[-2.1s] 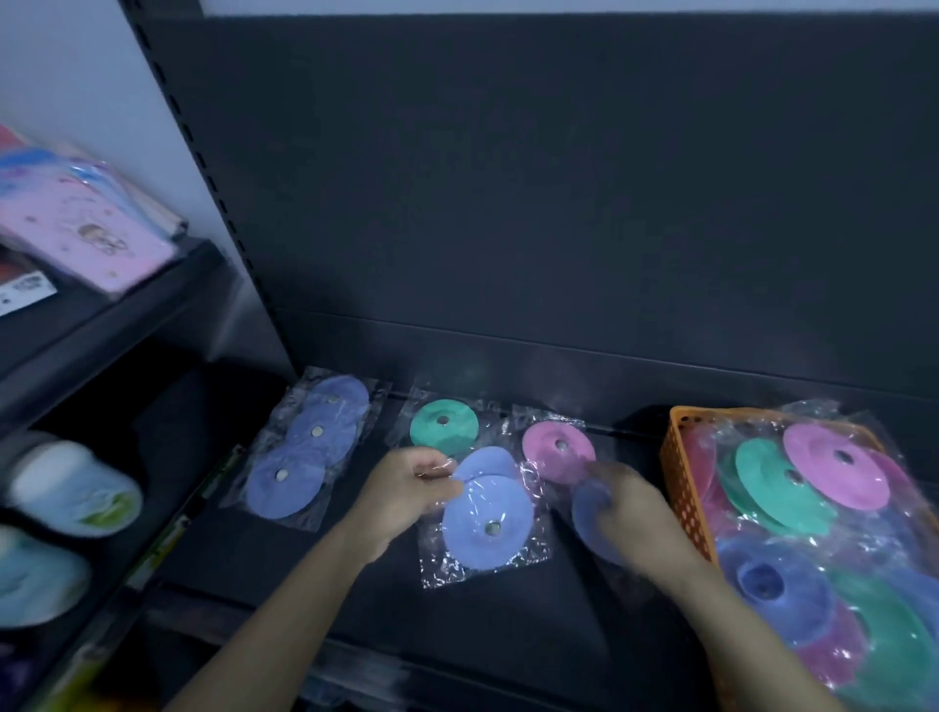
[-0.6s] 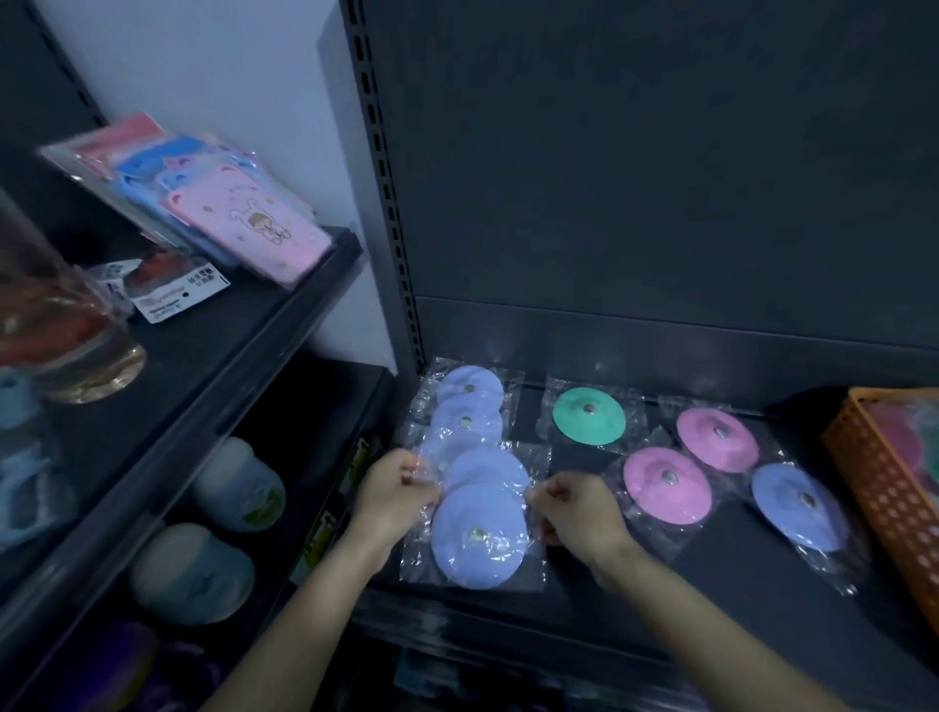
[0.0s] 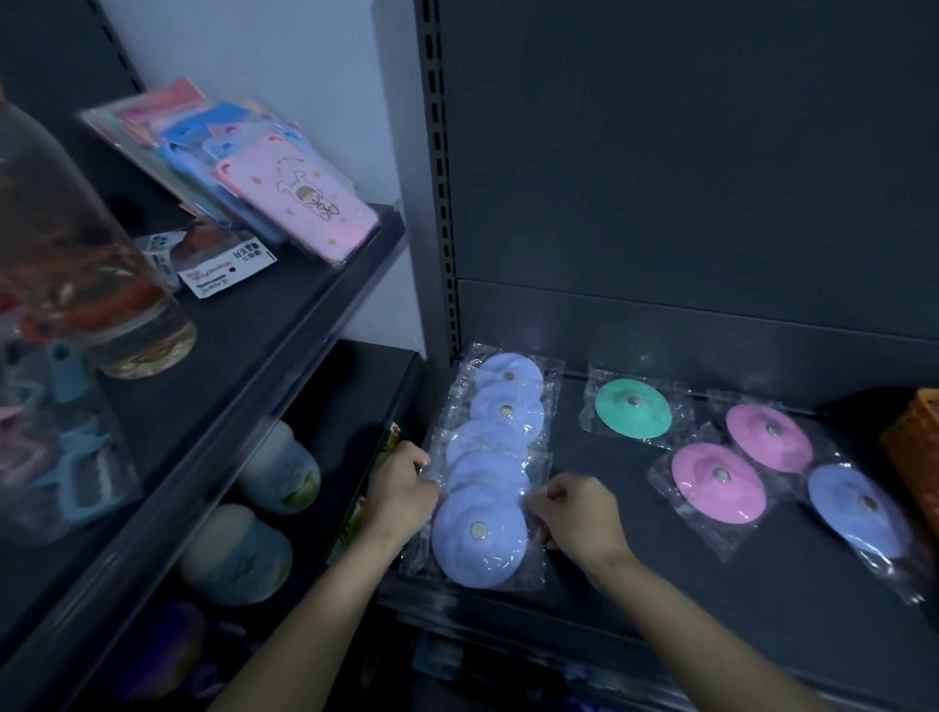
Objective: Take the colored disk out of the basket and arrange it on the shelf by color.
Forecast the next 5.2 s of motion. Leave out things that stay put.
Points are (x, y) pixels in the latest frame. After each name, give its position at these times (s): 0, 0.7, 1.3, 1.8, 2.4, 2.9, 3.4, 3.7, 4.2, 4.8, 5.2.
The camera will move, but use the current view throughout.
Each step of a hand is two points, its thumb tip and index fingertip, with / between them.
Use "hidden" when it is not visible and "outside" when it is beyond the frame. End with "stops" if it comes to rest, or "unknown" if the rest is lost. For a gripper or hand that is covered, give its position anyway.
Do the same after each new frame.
pair of bagged blue disks: (481, 523) (475, 516) (481, 525) (467, 504) stops
bagged blue disk: (860, 509) (860, 509) (860, 509) (860, 509) (843, 490) (919, 521) outside stops
bagged pink disk: (719, 482) (719, 482) (719, 482) (719, 482) (756, 478) (823, 489) (817, 498) (815, 497) (815, 466) (804, 473) (794, 480)
bagged pink disk: (769, 436) (769, 436) (769, 436) (769, 436) (769, 436) (769, 436) (769, 436) (773, 438) (776, 417) (761, 424) (755, 426)
left hand: (426, 485)/(431, 465) (436, 471)/(428, 447) (521, 501)/(512, 429) (614, 459)/(604, 433) (693, 486)/(676, 439) (728, 455)/(769, 423) (762, 435)/(745, 396) (766, 419)/(730, 396) (729, 434)/(754, 436) (720, 427)/(718, 445) (710, 432)/(715, 453)
right hand: (530, 499)/(545, 517) (517, 503)/(534, 485) (565, 468)/(536, 445) (698, 472)/(674, 437) (808, 494)/(831, 465) (913, 539)/(913, 503) (883, 510)/(874, 463) (828, 534)/(821, 468) (819, 496)/(804, 454) (806, 498)/(804, 458) (789, 513)/(800, 475)

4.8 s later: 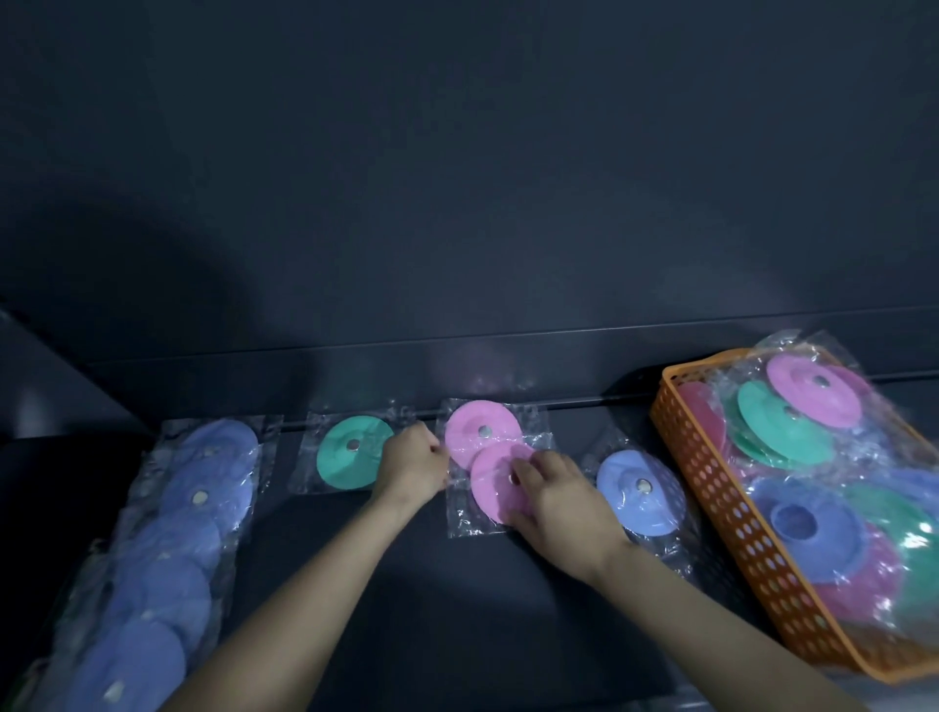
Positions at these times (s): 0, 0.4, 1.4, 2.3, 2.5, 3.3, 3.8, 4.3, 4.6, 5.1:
bagged blue disk: (641, 490) (641, 490) (601, 447) (594, 426) stops
orange plastic basket: (822, 511) (822, 511) (822, 511) (822, 511) (822, 511) (822, 511) (811, 510) (837, 496) (847, 491) (847, 491)
bunch of bagged green disks: (779, 426) (779, 426) (779, 426) (779, 426) (779, 426) (779, 426) (779, 426) (779, 426) (783, 415) (793, 397)
left hand: (436, 451)/(433, 473) (427, 459)/(433, 481) (506, 467)/(487, 431) (507, 479)/(487, 420) (490, 463)/(478, 418) (554, 456)/(565, 418) (747, 479)/(733, 460) (793, 460)/(793, 433) (862, 461)/(854, 447) (886, 417)/(813, 392)
right hand: (508, 507)/(513, 461) (495, 528)/(508, 481) (597, 471)/(563, 431) (609, 457)/(606, 417) (528, 503)/(509, 451) (650, 487)/(636, 474) (820, 479)/(818, 427) (870, 469)/(870, 406) (934, 459)/(902, 418) outside/(937, 471)

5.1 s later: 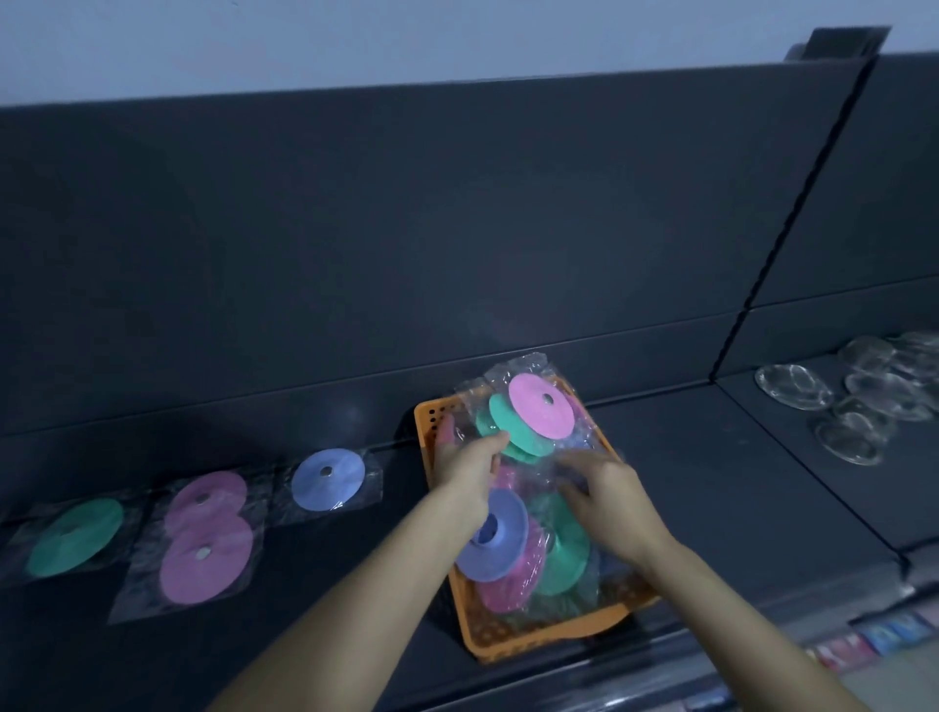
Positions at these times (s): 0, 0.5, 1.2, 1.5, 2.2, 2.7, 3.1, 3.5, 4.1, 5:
bunch of bagged green disks: (514, 427) (463, 423) (416, 430) (405, 452) (339, 488) (179, 550) (77, 600) (84, 613) (83, 616) (93, 621)
bagged pink disk: (541, 405) (541, 405) (541, 405) (548, 418) (457, 414) (294, 512) (264, 586) (252, 591) stops
left hand: (512, 435)/(481, 422) (433, 433)/(433, 434) (388, 415)/(406, 416) (382, 453)/(375, 433) (315, 494)/(311, 464) (130, 564)/(132, 529) (14, 618)/(10, 573) outside outside outside
right hand: (567, 481)/(554, 477) (548, 465)/(561, 480) (392, 499)/(399, 507) (496, 434)/(485, 411) (481, 441)/(443, 403) (304, 532)/(264, 510) (227, 648)/(237, 583) (18, 634)/(49, 610) (22, 623)/(38, 607) (32, 609)/(85, 560)

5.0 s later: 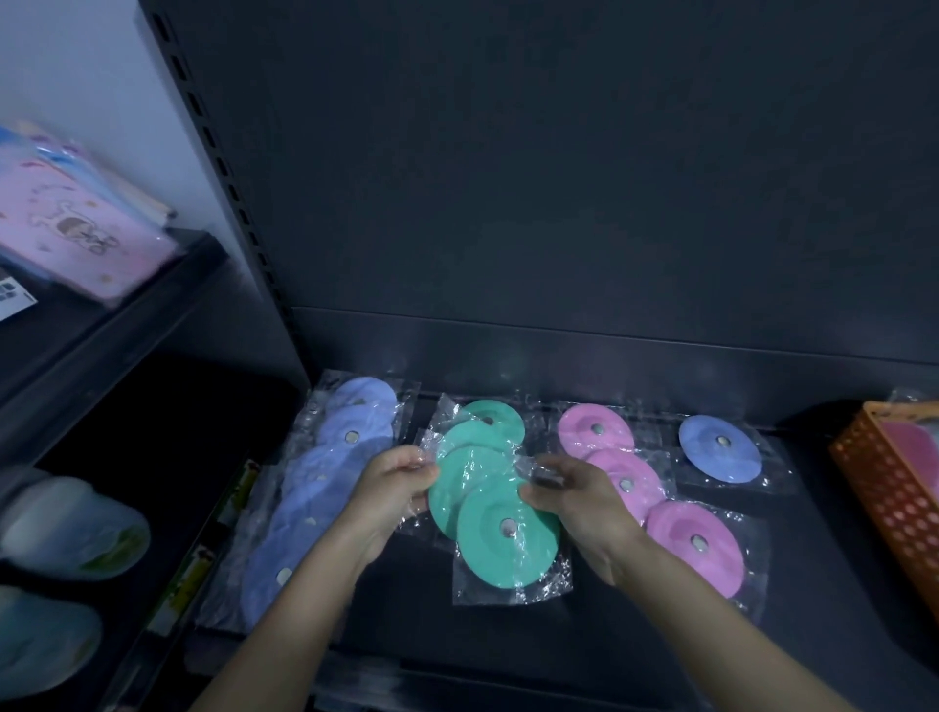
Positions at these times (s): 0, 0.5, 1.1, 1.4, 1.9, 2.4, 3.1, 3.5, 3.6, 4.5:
bunch of bagged green disks: (493, 508) (525, 488) (523, 496) (518, 495) (498, 502) (496, 507) (492, 493) (478, 516) stops
left hand: (438, 469)/(440, 465) (467, 456)/(471, 445) (483, 438)/(466, 407) (461, 425)/(439, 403) (442, 438)/(437, 446) (415, 478)/(413, 441) (443, 468)/(411, 445) (429, 477)/(416, 445) (426, 476)/(415, 444) (471, 459)/(481, 423)
right hand: (517, 492)/(529, 459) (547, 475)/(555, 469) (545, 479)/(544, 470) (540, 479)/(541, 471) (527, 474)/(524, 473) (538, 482)/(536, 474) (545, 536)/(551, 536) (541, 562)/(538, 560) (531, 567)/(535, 566) (475, 592)/(482, 486)

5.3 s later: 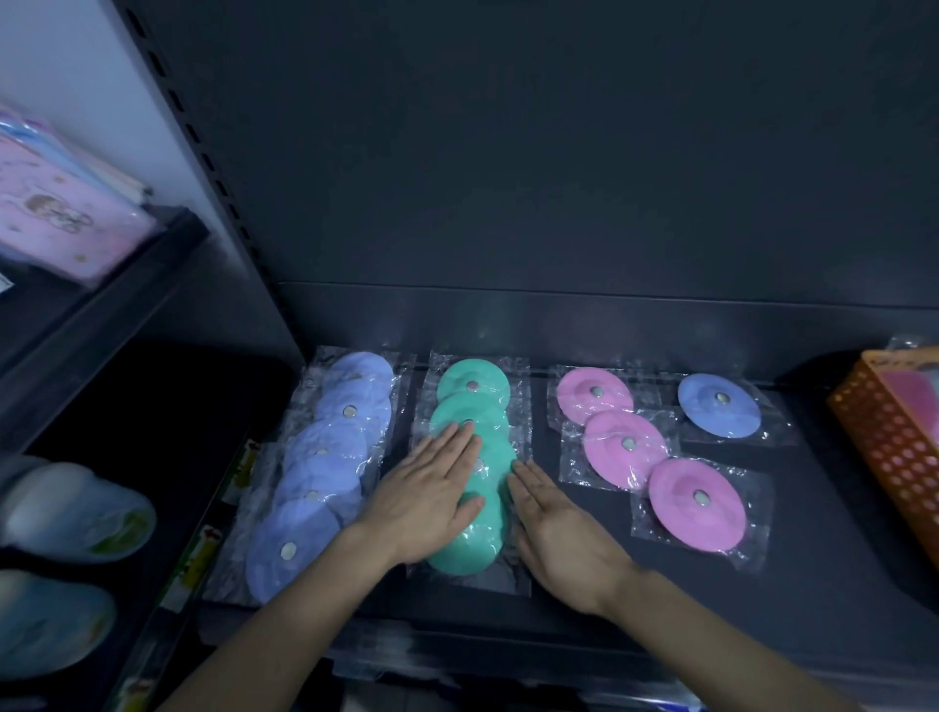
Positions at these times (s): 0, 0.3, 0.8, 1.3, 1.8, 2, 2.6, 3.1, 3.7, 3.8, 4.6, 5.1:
bagged pink disk: (697, 504) (697, 504) (683, 494) (680, 504) (665, 511) (639, 503) (612, 499) stops
pair of bagged blue disks: hidden hidden outside outside outside outside outside outside outside outside outside (905, 436)
left hand: (482, 495)/(477, 425) (529, 452)/(534, 429) (559, 433)/(556, 420) (596, 423)/(572, 366) (600, 443)/(573, 397) (577, 408)/(573, 406) (614, 437)/(616, 411) (848, 480)/(841, 441) outside outside outside outside
right hand: (510, 522)/(506, 463) (604, 493)/(596, 455) (659, 505)/(683, 472) (675, 505)/(711, 454) (697, 500)/(715, 462) (691, 496)/(694, 485) (711, 485)/(712, 460) outside outside outside outside outside

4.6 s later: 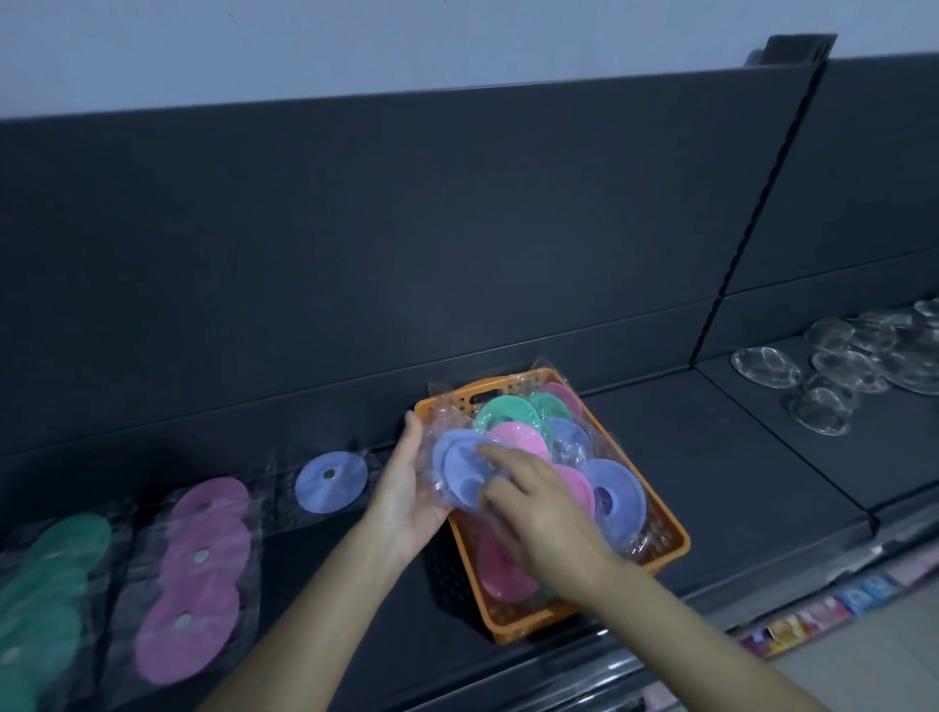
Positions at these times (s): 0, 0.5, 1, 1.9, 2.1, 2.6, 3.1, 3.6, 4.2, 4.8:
pair of bagged blue disks: (469, 470) (435, 466) (403, 474) (350, 503) (332, 530) (250, 579) (284, 548) (320, 541) (309, 533) (323, 537)
pair of bagged blue disks: (597, 482) (583, 462) (587, 471) (579, 442) (557, 403) (372, 528) (416, 567) (437, 571) (448, 561) (448, 561)
left hand: (427, 415)/(473, 444) (404, 438)/(416, 432) (365, 448)/(387, 445) (310, 483)/(329, 479) (297, 514)/(310, 509) (225, 556)/(229, 556) (265, 527)/(260, 527) (294, 526)/(284, 496) (308, 514)/(283, 475) (354, 531)/(330, 487)
right hand: (490, 504)/(495, 507) (612, 471)/(588, 431) (609, 450)/(601, 443) (596, 394)/(593, 394) (582, 361)/(576, 369) (401, 455)/(394, 463) (448, 501)/(435, 498) (444, 531)/(441, 480) (336, 577)/(341, 503) (449, 502)/(462, 476)

